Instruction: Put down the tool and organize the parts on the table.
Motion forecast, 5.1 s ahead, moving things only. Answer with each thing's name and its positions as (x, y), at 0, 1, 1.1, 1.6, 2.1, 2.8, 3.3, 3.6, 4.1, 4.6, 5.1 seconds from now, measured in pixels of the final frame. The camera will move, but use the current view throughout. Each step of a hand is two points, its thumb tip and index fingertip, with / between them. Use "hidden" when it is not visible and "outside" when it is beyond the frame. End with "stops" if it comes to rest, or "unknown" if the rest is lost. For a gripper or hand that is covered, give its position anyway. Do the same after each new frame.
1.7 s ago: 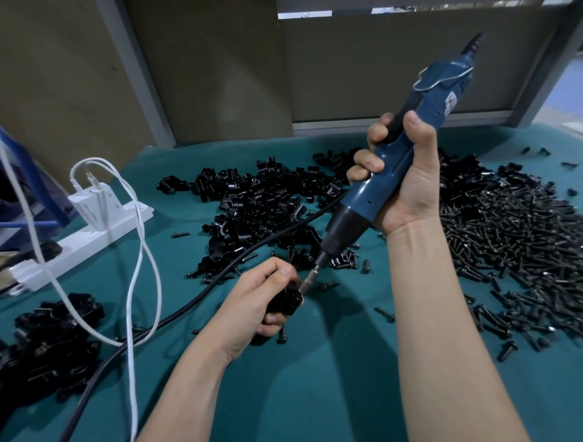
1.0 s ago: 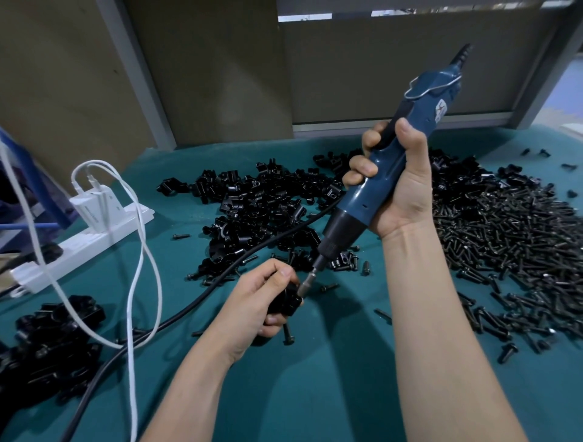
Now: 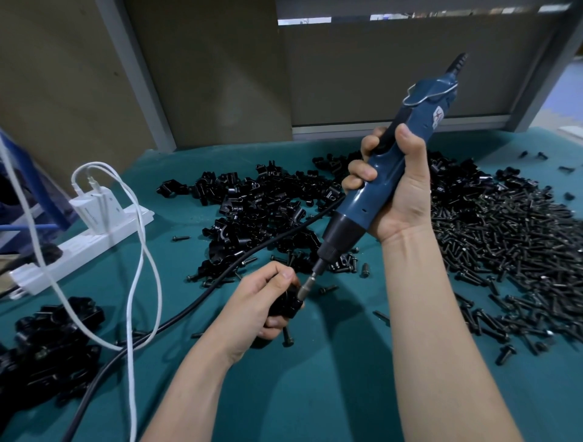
blue electric screwdriver: (385, 175) (382, 212) (382, 214) (379, 303) (402, 302) (416, 348) stops
assembled black clamp: (284, 304) (215, 348) (67, 399) (46, 285) (88, 277) (136, 268) stops
black clamp bracket: hidden hidden hidden hidden hidden (284, 198) (291, 268) (292, 266) (311, 273) (313, 285) (311, 283)
black clamp cap: hidden hidden hidden hidden hidden hidden (327, 238) (332, 266) (334, 279) (325, 286) (322, 283)
left hand: (295, 271)/(296, 288) (207, 355)/(230, 321) (67, 411)/(82, 342) (59, 291)/(60, 271) (132, 233)/(150, 212) (291, 197)/(297, 195) (281, 257)/(295, 251) (284, 259)/(299, 250) (316, 293)/(328, 263) (325, 283)/(335, 262) (317, 277)/(324, 248)

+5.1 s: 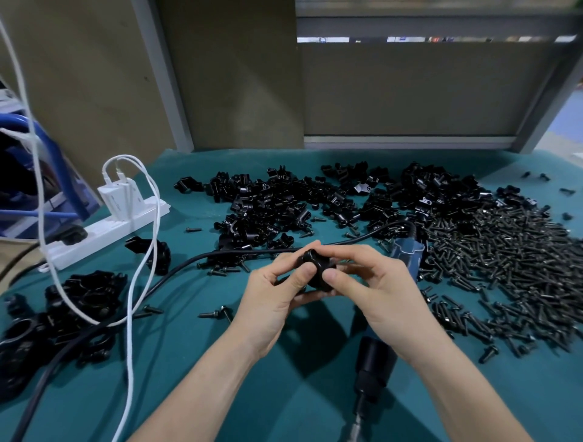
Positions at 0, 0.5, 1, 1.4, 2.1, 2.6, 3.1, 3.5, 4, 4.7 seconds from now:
black clamp bracket: (310, 271) (312, 266) (312, 267) (316, 269) (339, 293) (343, 299) (344, 301) (344, 301) (342, 302) (345, 311)
black clamp cap: (320, 271) (322, 263) (321, 264) (326, 268) (351, 289) (355, 296) (356, 298) (357, 298) (355, 302) (359, 310)
dark metal screw: hidden hidden hidden hidden hidden hidden hidden (457, 285) (354, 287) (339, 294)
left hand: (316, 264)/(324, 241) (318, 267)/(324, 240) (316, 265)/(324, 240) (314, 268)/(325, 249) (339, 290)/(351, 274) (339, 297)/(355, 283) (342, 300)/(357, 286) (342, 298)/(357, 282) (345, 299)/(360, 281) (349, 303)/(364, 285)
right hand: (322, 276)/(313, 249) (330, 269)/(319, 244) (330, 269)/(319, 247) (349, 256)/(346, 223) (537, 273)/(509, 270) (472, 278)/(459, 277) (462, 292)/(443, 283) (467, 283)/(459, 283) (360, 275)/(359, 277) (342, 284)/(360, 290)

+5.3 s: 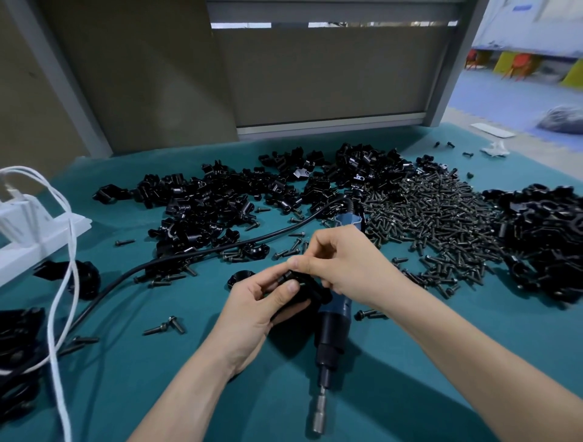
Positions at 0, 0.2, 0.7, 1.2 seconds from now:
blue electric screwdriver: (338, 296) (338, 296) (331, 277) (340, 151)
black clamp bracket: (297, 290) (292, 282) (278, 279) (249, 275)
black clamp cap: (311, 286) (302, 277) (289, 274) (262, 274)
dark metal screw: (285, 276) (283, 264) (271, 263) (251, 265)
left hand: (297, 282)/(306, 259) (289, 276)/(300, 256) (279, 270)/(290, 260) (266, 270)/(268, 258)
right hand: (283, 256)/(309, 267) (291, 240)/(315, 258) (316, 266)/(339, 277) (380, 88)/(334, 128)

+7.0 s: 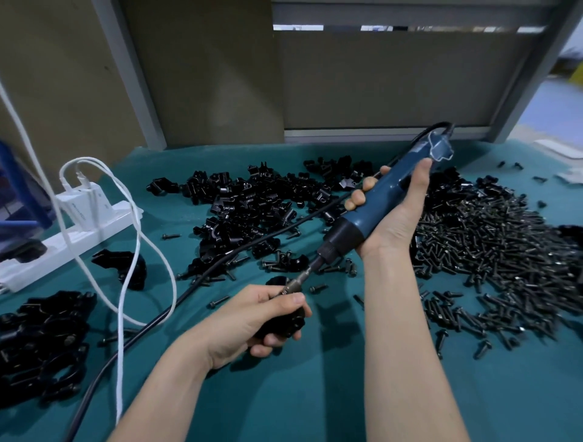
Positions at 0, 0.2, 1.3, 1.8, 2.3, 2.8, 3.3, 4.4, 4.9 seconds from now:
blue electric screwdriver: hidden (387, 207) (378, 248) stops
black clamp bracket: (282, 321) (261, 307) (273, 301) (278, 302) (285, 295) (283, 294) (280, 295) (293, 297) (296, 297)
black clamp cap: (292, 321) (274, 300) (281, 290) (287, 292) (292, 288) (288, 283) (285, 282) (305, 285) (304, 287)
dark metal screw: hidden hidden hidden hidden (311, 266) (298, 263) (295, 269) (317, 276) (311, 275)
left hand: (311, 298)/(309, 316) (289, 275)/(291, 296) (278, 267)/(300, 277) (279, 267)/(308, 289) (280, 255)/(305, 276) (275, 253)/(305, 275) (270, 262)/(304, 280) (307, 287)/(321, 267) (302, 275)/(311, 271)

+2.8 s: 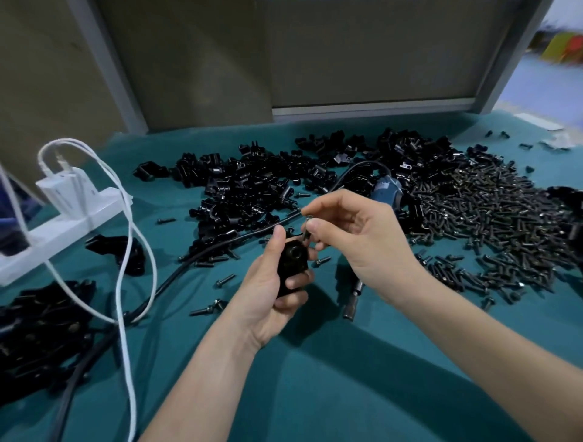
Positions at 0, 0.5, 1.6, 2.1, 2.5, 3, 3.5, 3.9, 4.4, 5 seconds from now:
blue electric screwdriver: (380, 208) (380, 208) (380, 208) (380, 208) (377, 223) (373, 195) (357, 168) (350, 176) (399, 147) (379, 152)
black clamp bracket: (291, 266) (291, 265) (302, 268) (304, 269) (285, 268) (280, 268) (269, 265) (261, 264) (278, 280) (276, 279)
black clamp cap: (296, 255) (295, 252) (313, 255) (312, 258) (293, 256) (287, 256) (277, 254) (270, 253) (286, 278) (283, 277)
dark metal screw: (306, 233) (303, 240) (324, 247) (318, 246) (298, 239) (292, 236) (282, 240) (276, 240) (294, 269) (292, 268)
left hand: (282, 225)/(312, 247) (281, 231)/(312, 250) (317, 257)/(328, 237) (309, 246)/(317, 242) (289, 239)/(301, 242) (284, 238)/(298, 243) (271, 240)/(288, 239) (272, 239)/(285, 234) (282, 261)/(298, 268) (279, 261)/(296, 266)
right hand: (305, 225)/(303, 215) (302, 231)/(299, 224) (325, 236)/(324, 243) (321, 240)/(320, 246) (384, 190)/(406, 218) (365, 174)/(367, 182) (353, 135)/(338, 149) (345, 153)/(324, 159) (400, 98)/(399, 119) (368, 118)/(374, 132)

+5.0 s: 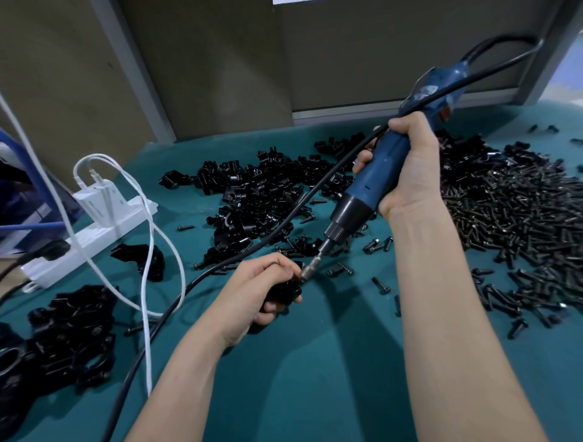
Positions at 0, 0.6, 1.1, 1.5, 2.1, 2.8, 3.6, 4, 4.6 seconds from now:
blue electric screwdriver: (392, 159) (396, 159) (391, 157) (390, 157) (415, 161) (406, 175) (392, 197) (386, 196) (387, 194)
black clamp bracket: (283, 291) (281, 291) (280, 293) (281, 292) (286, 276) (296, 284) (294, 282) (290, 282) (289, 278)
black clamp cap: (291, 289) (288, 290) (288, 291) (288, 290) (296, 274) (307, 279) (301, 274) (296, 274) (294, 271)
left hand: (288, 272)/(303, 278) (291, 259)/(300, 277) (289, 259)/(297, 282) (289, 260)/(296, 283) (300, 299)/(302, 264) (324, 309)/(331, 265) (325, 283)/(285, 299) (321, 280)/(277, 298) (322, 271)/(292, 301)
right hand: (380, 124)/(386, 139) (416, 103)/(382, 127) (421, 101)/(372, 122) (424, 101)/(369, 121) (452, 109)/(400, 124) (405, 128)/(403, 146) (386, 168)/(397, 182) (383, 167)/(393, 181) (386, 162)/(391, 177)

